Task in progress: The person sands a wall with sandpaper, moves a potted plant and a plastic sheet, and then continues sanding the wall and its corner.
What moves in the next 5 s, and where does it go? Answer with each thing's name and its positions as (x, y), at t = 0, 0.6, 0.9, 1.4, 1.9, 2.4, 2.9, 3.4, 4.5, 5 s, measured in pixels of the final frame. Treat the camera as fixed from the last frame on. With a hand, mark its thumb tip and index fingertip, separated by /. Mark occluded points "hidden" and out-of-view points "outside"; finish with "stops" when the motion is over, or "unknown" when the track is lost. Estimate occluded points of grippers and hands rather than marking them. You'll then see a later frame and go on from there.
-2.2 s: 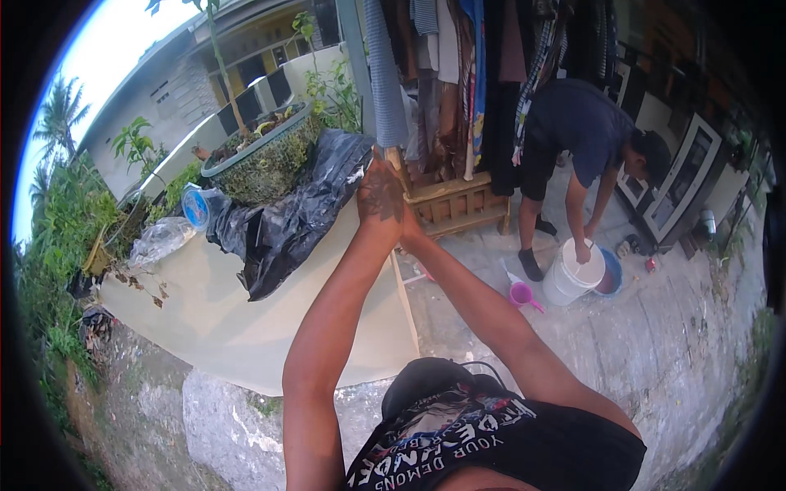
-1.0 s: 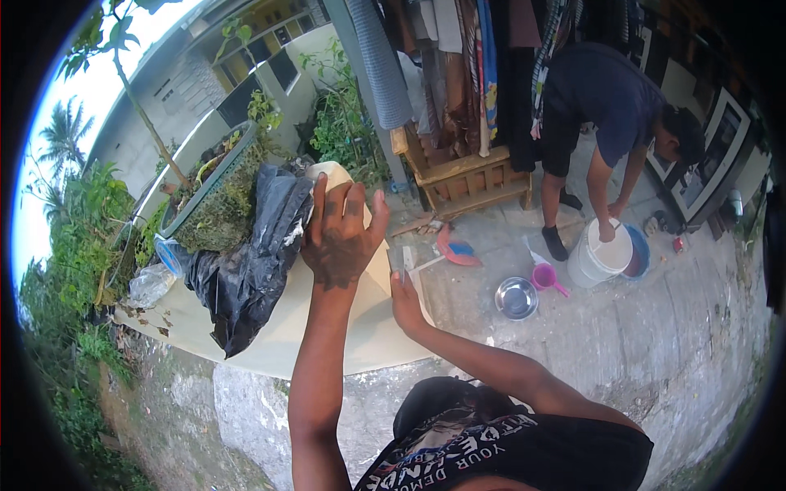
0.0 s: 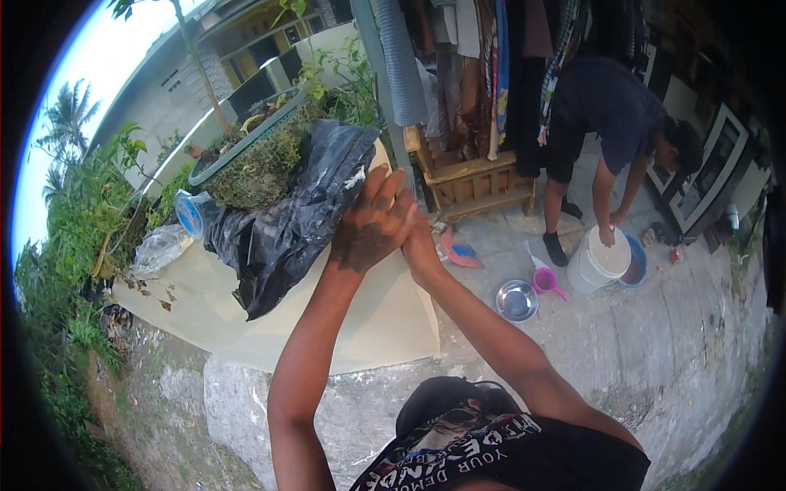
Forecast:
folded sandpaper sheet: hidden hidden hidden (439, 242) (416, 245) (360, 257) (372, 247) (327, 260) (402, 269) (446, 269)
left hand: (409, 208)/(402, 195) (460, 210)/(446, 204) (468, 208)/(453, 199) (379, 263)/(386, 244) (261, 281)/(226, 268) (267, 286)/(238, 272) (266, 287)/(237, 273) unknown
right hand: (405, 206)/(393, 199) (441, 244)/(437, 235) (457, 216)/(450, 211) (417, 242)/(416, 220) (408, 268)/(410, 240) (367, 269)/(347, 249) (374, 266)/(357, 243) (333, 278)/(308, 261) (379, 283)/(366, 261) (428, 274)/(436, 262)

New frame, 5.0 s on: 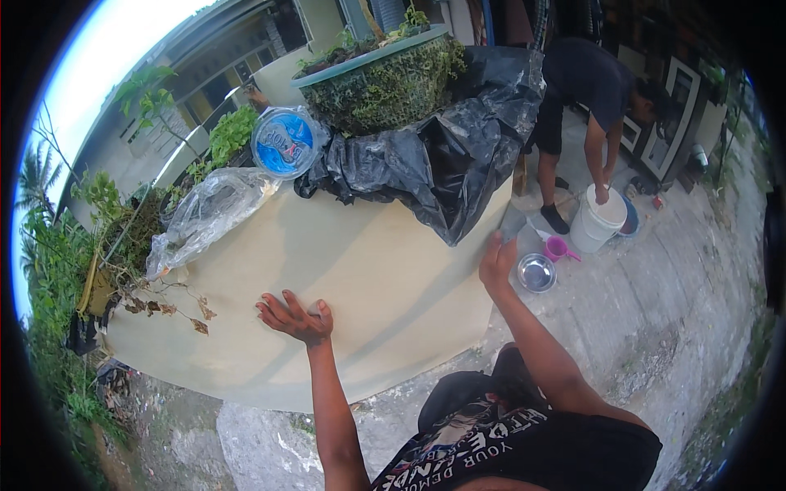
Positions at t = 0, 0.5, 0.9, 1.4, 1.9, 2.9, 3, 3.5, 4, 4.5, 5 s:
folded sandpaper sheet: (511, 225) (520, 181) (498, 167) (459, 172) (455, 171) hidden hidden (471, 119) (495, 200) (463, 201) (452, 213)
left hand: (316, 300)/(283, 289) (326, 298)/(290, 291) (456, 255)/(441, 230) (519, 174)/(506, 148) (501, 161)/(490, 146) (402, 241)/(368, 224) (379, 248)/(337, 236) (344, 258)/(295, 243) (347, 259)/(311, 241) (269, 316)/(239, 303) (234, 324)/(197, 315)
right hand: (497, 233)/(496, 223) (508, 195)/(493, 196) (500, 181)/(476, 191) (469, 179)/(449, 190) (459, 172)/(450, 193) (475, 135)/(457, 137) (479, 135)/(463, 133) (478, 126)/(460, 127) (468, 222)/(478, 191) (439, 211)/(441, 183) (424, 236)/(422, 209)

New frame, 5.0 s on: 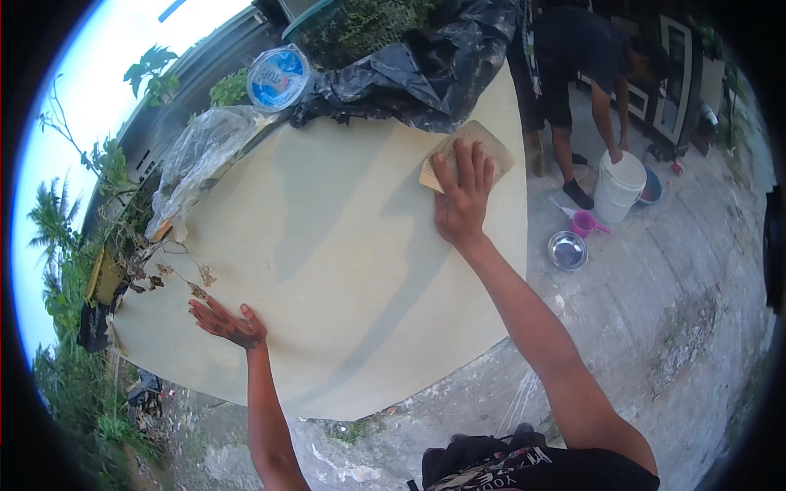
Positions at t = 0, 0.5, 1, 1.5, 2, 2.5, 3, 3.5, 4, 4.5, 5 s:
folded sandpaper sheet: (467, 158) (397, 161) (332, 230) (356, 275) (349, 281) (221, 329) (199, 373) (192, 389) (186, 404) (214, 299) (229, 214)
left hand: (243, 304)/(204, 295) (242, 302)/(209, 291) (248, 313)/(222, 295) (216, 344)/(190, 336) (217, 339)/(192, 331) (206, 371)/(186, 359) (212, 387)/(201, 379) (219, 399)/(207, 390) (211, 342)/(200, 327) (225, 277)/(219, 264) (235, 231)/(230, 220)
right hand: (441, 190)/(434, 154) (371, 192)/(359, 151) (330, 252)/(293, 247) (349, 283)/(334, 267) (344, 287)/(339, 270) (223, 334)/(218, 316) (205, 376)/(197, 366) (246, 389)/(259, 383) (190, 398)/(200, 408) (222, 293)/(215, 287) (236, 218)/(228, 211)

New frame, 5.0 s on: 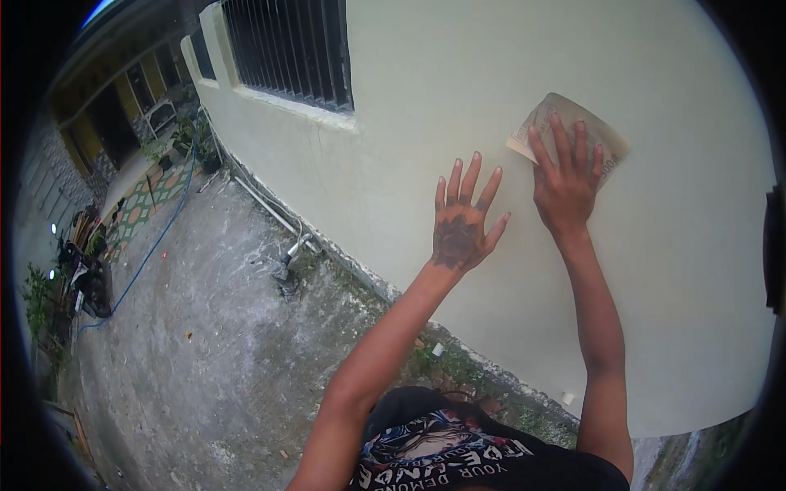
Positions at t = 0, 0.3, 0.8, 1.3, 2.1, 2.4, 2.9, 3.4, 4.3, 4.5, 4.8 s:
folded sandpaper sheet: (569, 141) (550, 107) (582, 121) (545, 79) (501, 183) (541, 185) (542, 189) (413, 125) (431, 146) (491, 108) (471, 158)
left hand: (505, 216)/(498, 168) (449, 156)/(436, 114) (419, 133)/(418, 102) (414, 134)/(415, 105) (413, 132)/(405, 100) (410, 129)/(401, 99) (393, 116)/(383, 88) (367, 85)/(377, 77) (373, 105)/(364, 83) (391, 115)/(370, 86) (393, 120)/(375, 92)
right hand: (541, 164)/(531, 130) (533, 127)/(515, 88) (557, 121)/(592, 110) (526, 83)/(563, 71) (481, 187)/(490, 167) (525, 195)/(531, 168) (520, 185)/(559, 181) (408, 136)/(411, 111) (413, 155)/(419, 133) (470, 123)/(484, 98) (456, 167)/(469, 145)

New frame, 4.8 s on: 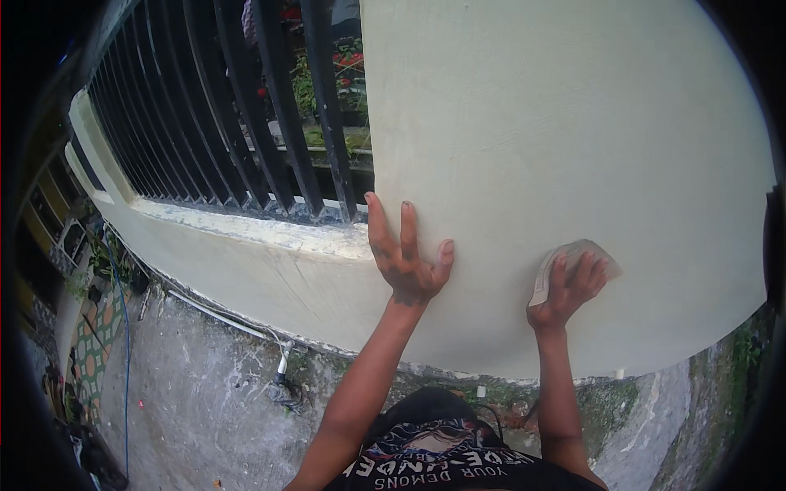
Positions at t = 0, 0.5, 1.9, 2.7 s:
folded sandpaper sheet: (575, 268) (531, 284) (588, 219) (561, 306)
left hand: (449, 240)/(406, 199) (446, 253)/(413, 215) (433, 294)/(417, 252) (427, 280)/(393, 248)
right hand: (550, 278)/(571, 252) (502, 300)/(510, 273) (554, 224)/(601, 203) (535, 306)/(567, 288)

